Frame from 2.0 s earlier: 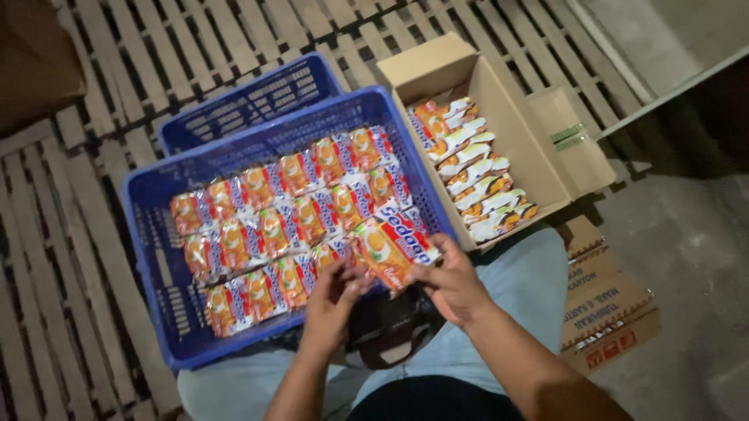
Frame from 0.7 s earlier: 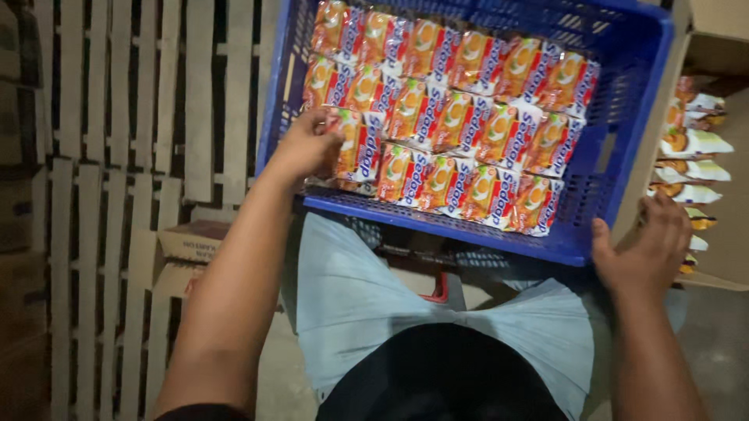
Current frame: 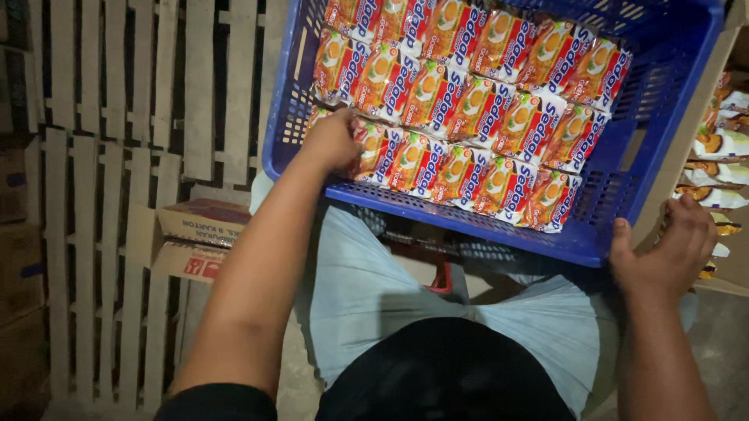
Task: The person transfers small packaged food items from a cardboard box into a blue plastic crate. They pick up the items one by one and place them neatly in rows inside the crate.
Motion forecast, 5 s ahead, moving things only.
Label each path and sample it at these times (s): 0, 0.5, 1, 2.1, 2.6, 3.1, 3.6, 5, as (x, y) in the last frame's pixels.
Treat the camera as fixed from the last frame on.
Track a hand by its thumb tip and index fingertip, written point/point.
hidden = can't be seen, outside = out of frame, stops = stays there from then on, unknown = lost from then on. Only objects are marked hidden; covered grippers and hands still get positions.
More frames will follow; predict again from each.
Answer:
orange Sedaap noodle packet: (726, 96) (726, 96) (726, 96) (727, 103) outside outside (625, 235) (387, 133)
left hand: (359, 148)/(354, 128) (356, 158)/(357, 134) (459, 171)/(451, 145) (443, 205)/(440, 194) (475, 205)/(473, 196) (491, 211)/(482, 206) (558, 231)/(550, 198) (271, 102)/(276, 108)
right hand: (626, 223)/(672, 202) (624, 225)/(672, 203) (628, 226)/(670, 209) (747, 89)/(742, 92) outside (723, 256)/outside (573, 270)/(611, 220) (408, 141)/(418, 99)

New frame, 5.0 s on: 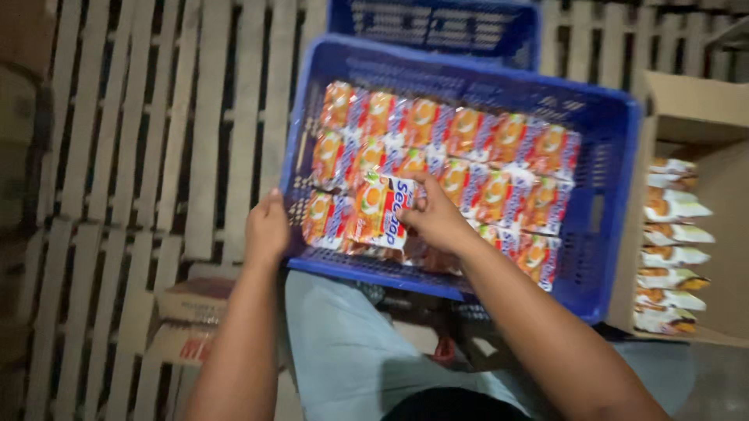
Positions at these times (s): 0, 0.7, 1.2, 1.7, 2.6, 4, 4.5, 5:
orange Sedaap noodle packet: (384, 212) (322, 218) stops
orange Sedaap noodle packet: hidden hidden hidden hidden hidden (701, 184) outside (660, 322)
left hand: (279, 190)/(283, 193) (274, 185)/(289, 182) (274, 186)/(291, 190) (275, 186)/(291, 190) (325, 210)/(312, 185) (451, 257)/(448, 247) (447, 262)/(443, 247) (609, 351)/(610, 295)
right hand: (402, 216)/(408, 179) (339, 218)/(337, 193) (342, 223)/(338, 197) (327, 231)/(318, 219) (699, 268)/(696, 257) (719, 179)/(712, 183) outside (631, 353)/(669, 331)

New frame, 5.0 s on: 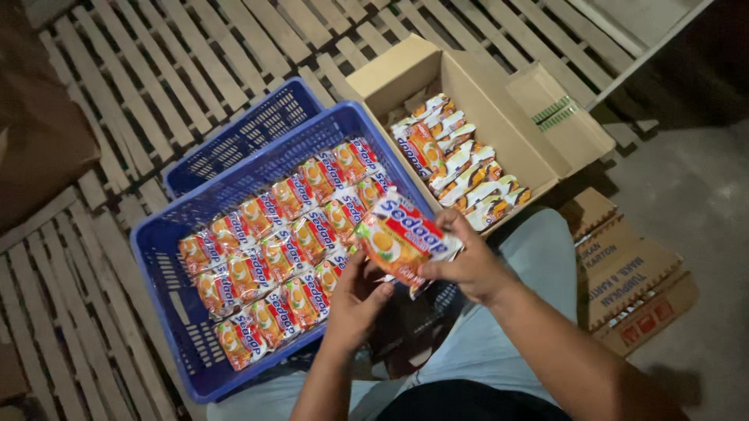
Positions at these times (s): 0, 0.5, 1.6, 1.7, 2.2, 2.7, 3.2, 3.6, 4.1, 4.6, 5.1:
orange Sedaap noodle packet: (406, 240) (360, 259) (351, 159) stops
orange Sedaap noodle packet: (419, 150) (419, 150) (419, 150) (419, 150) (419, 150) (419, 150) (419, 150) (417, 152) (419, 161) (449, 119) (442, 202)
left hand: (390, 287)/(380, 246) (353, 283)/(336, 258) (351, 168)/(340, 162) (348, 168)/(323, 158) (356, 183)/(347, 164) (334, 255)/(313, 232) (312, 315)/(303, 303) (311, 307)/(302, 300) (313, 306)/(306, 302) (314, 307)/(311, 308) (354, 296)/(353, 285)
right hand: (420, 271)/(440, 234) (422, 295)/(408, 245) (441, 219)/(430, 198) (439, 217)/(429, 198) (438, 216)/(429, 199) (440, 221)/(433, 201) (453, 164)/(445, 157) (419, 138)/(409, 127) (428, 145)/(413, 144) (468, 129)/(475, 114) (459, 225)/(483, 195)

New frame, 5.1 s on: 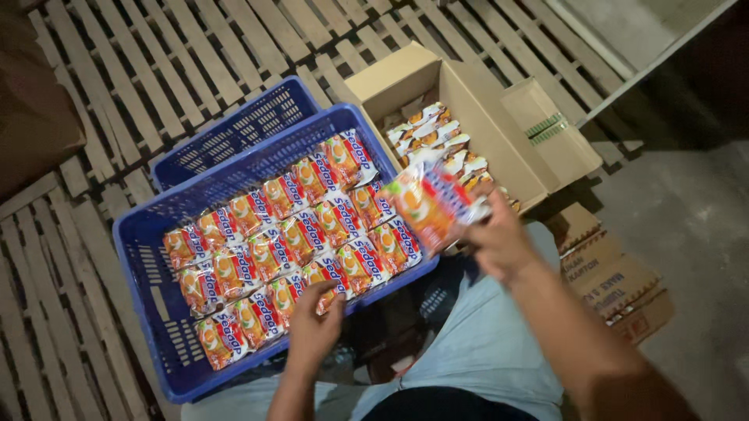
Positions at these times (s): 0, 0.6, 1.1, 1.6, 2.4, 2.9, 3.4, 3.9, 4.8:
orange Sedaap noodle packet: (435, 206) (351, 261) (321, 217) (311, 175) stops
orange Sedaap noodle packet: hidden hidden hidden hidden hidden hidden (430, 176) (432, 146) (438, 211)
left hand: (342, 295)/(341, 284) (338, 281)/(312, 253) (304, 230)/(284, 212) (311, 184)/(277, 162) (319, 219)/(309, 185) (326, 307)/(327, 303) (317, 304)/(315, 300) (317, 304)/(318, 304) (367, 274)/(367, 253)
right hand: (451, 229)/(475, 201) (390, 279)/(395, 246) (423, 224)/(421, 195) (421, 229)/(421, 197) (420, 224)/(419, 198) (451, 204)/(447, 182) (441, 182)/(421, 174) (451, 150)/(439, 141) (453, 243)/(467, 212)

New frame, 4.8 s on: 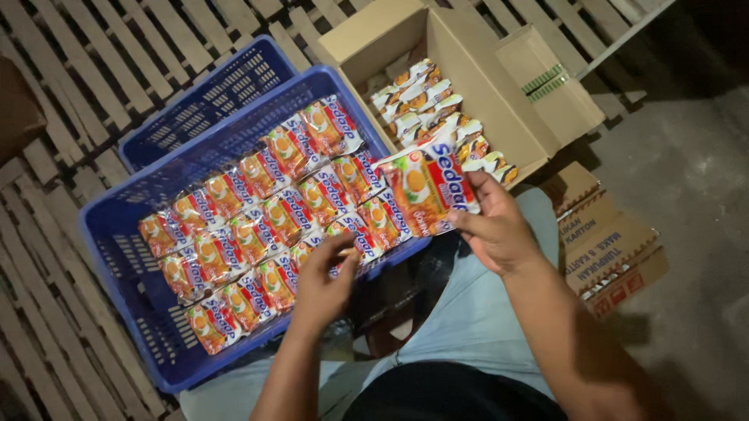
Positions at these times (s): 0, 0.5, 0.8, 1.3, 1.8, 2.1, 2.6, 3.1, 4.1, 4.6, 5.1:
orange Sedaap noodle packet: (428, 187) (370, 213) (300, 205) (256, 178) (254, 176) (262, 168) stops
orange Sedaap noodle packet: hidden hidden hidden hidden hidden hidden hidden hidden (429, 165) (472, 61) (444, 130)
left hand: (356, 257)/(355, 235) (359, 242)/(321, 201) (288, 231)/(251, 205) (245, 192)/(222, 170) (262, 202)/(252, 181) (270, 189)/(260, 172) (267, 202)/(250, 173) (310, 289)/(306, 268) (310, 286)/(305, 276) (309, 288)/(305, 278) (324, 274)/(323, 259)
right hand: (446, 220)/(461, 185) (390, 234)/(396, 200) (365, 239)/(366, 212) (371, 237)/(368, 231) (368, 237)/(369, 231) (369, 238)/(372, 232) (378, 238)/(378, 232) (375, 239)/(375, 228) (428, 148)/(427, 151) (496, 50)/(503, 38) (462, 173)/(500, 136)

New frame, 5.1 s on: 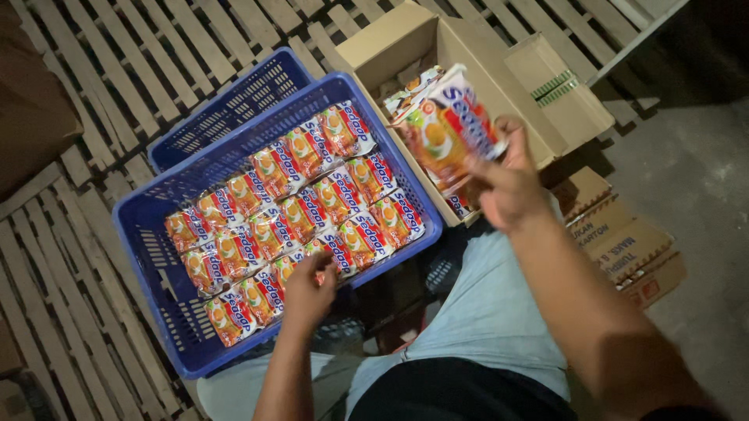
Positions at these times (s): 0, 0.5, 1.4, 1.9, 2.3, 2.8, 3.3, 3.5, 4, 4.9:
orange Sedaap noodle packet: (448, 129) (375, 210) (254, 229) (246, 198) (250, 193) (243, 190) stops
orange Sedaap noodle packet: hidden (440, 144) (440, 144) (440, 144) (440, 144) (440, 144) (440, 144) (440, 144) (432, 155) (465, 142)
left hand: (334, 267)/(334, 254) (364, 235)/(337, 198) (236, 238)/(216, 224) (243, 214)/(210, 190) (255, 217)/(243, 200) (255, 222)/(236, 193) (328, 285)/(325, 279) (323, 279)/(319, 275) stops
right hand: (464, 165)/(500, 131) (386, 248)/(410, 219) (373, 250)/(379, 233) (385, 247)/(388, 242) (385, 246)/(391, 244) (386, 244)/(398, 243) (383, 246)/(387, 244) (396, 234)/(394, 234) (441, 147)/(435, 150) (484, 150)/(497, 122)

